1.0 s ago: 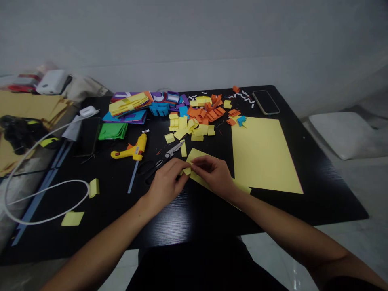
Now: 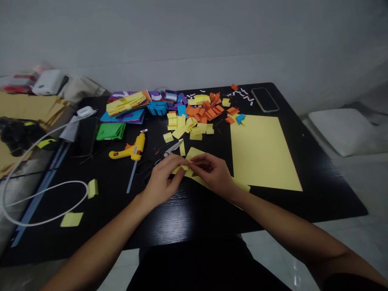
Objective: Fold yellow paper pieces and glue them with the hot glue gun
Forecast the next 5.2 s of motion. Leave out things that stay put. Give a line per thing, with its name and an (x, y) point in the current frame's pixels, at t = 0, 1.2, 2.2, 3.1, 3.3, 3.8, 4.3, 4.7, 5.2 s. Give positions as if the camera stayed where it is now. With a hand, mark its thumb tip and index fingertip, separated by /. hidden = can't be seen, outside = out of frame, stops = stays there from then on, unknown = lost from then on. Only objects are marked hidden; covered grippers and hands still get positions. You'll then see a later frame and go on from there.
right hand: (188, 167)/(190, 162) (186, 172)/(190, 163) (187, 174)/(189, 165) (186, 169)/(186, 169) stops

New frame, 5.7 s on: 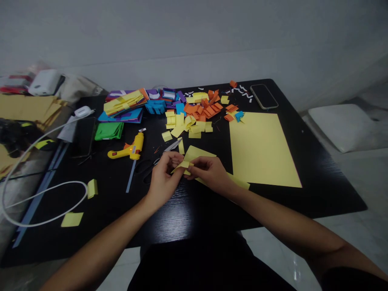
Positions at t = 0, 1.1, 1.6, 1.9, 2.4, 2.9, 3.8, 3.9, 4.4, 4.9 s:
small folded yellow paper strip: (184, 167) (183, 166) (183, 165) (188, 160) stops
left hand: (184, 164)/(182, 158) (186, 165)/(183, 155) (189, 166)/(184, 157) (190, 168)/(187, 156) (190, 168)/(190, 156) (188, 169)/(190, 157) (187, 168)/(193, 157) (186, 168)/(192, 157) (187, 164)/(187, 162) (185, 164)/(188, 166)
right hand: (184, 169)/(186, 169) (185, 167)/(187, 160) (188, 166)/(187, 161) (191, 160)/(200, 156) (191, 163)/(190, 160) (188, 165)/(191, 164) (190, 163)/(191, 158) (189, 165)/(191, 162) (192, 161)/(195, 163) (192, 163)/(196, 169)

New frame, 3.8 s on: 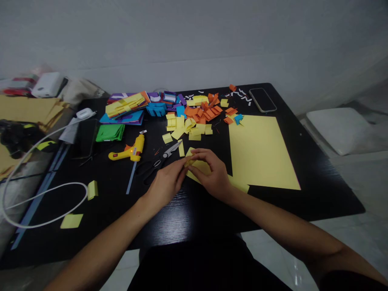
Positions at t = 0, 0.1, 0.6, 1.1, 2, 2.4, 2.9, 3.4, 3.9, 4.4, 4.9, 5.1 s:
small folded yellow paper strip: (190, 160) (190, 159) (191, 159) (191, 160) (191, 164) (191, 162) (190, 161) (190, 164) (190, 169) (189, 173) (190, 174) (186, 173)
left hand: (187, 170)/(193, 159) (186, 170)/(192, 159) (187, 166)/(187, 163) (185, 166)/(188, 167) (187, 165)/(188, 166) (186, 167)/(189, 163) (186, 165)/(186, 164) (181, 164)/(182, 165) (185, 165)/(187, 165) stops
right hand: (190, 165)/(191, 160) (189, 167)/(191, 164) (192, 163)/(195, 165) (192, 165)/(196, 171) (192, 170)/(192, 173) (196, 167)/(192, 169) (192, 171)/(186, 168) (185, 178)/(191, 153) (190, 164)/(187, 162) (189, 165)/(187, 163) (191, 165)/(190, 164) (188, 169)/(189, 166)

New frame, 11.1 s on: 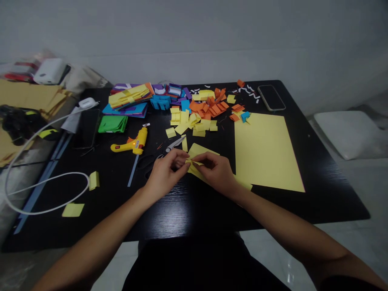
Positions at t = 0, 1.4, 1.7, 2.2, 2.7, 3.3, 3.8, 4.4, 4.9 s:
left hand: (190, 164)/(189, 158) (188, 160)/(187, 154) (188, 160)/(187, 160) (187, 160)/(188, 160) (188, 163)/(191, 151) (186, 162)/(191, 155) (189, 163)/(189, 157) (184, 157)/(191, 158) (192, 162)/(189, 160)
right hand: (194, 163)/(192, 162) (187, 169)/(189, 159) (189, 167)/(190, 161) (190, 167)/(190, 162) (189, 164)/(193, 158) (193, 162)/(195, 158) (191, 162)/(192, 157) (201, 160)/(195, 157) (196, 168)/(195, 152)

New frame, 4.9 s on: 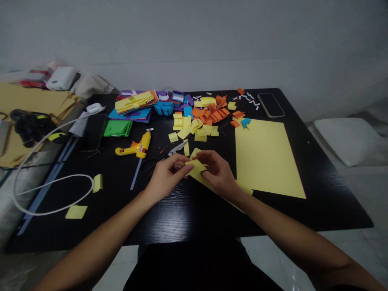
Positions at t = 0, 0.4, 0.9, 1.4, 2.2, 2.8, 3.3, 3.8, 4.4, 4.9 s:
right hand: (198, 172)/(197, 157) (195, 163)/(194, 162) (197, 162)/(195, 163) (196, 163)/(196, 161) (192, 168)/(192, 165) (193, 166)/(193, 163) (192, 166)/(193, 166) (196, 162)/(195, 163) stops

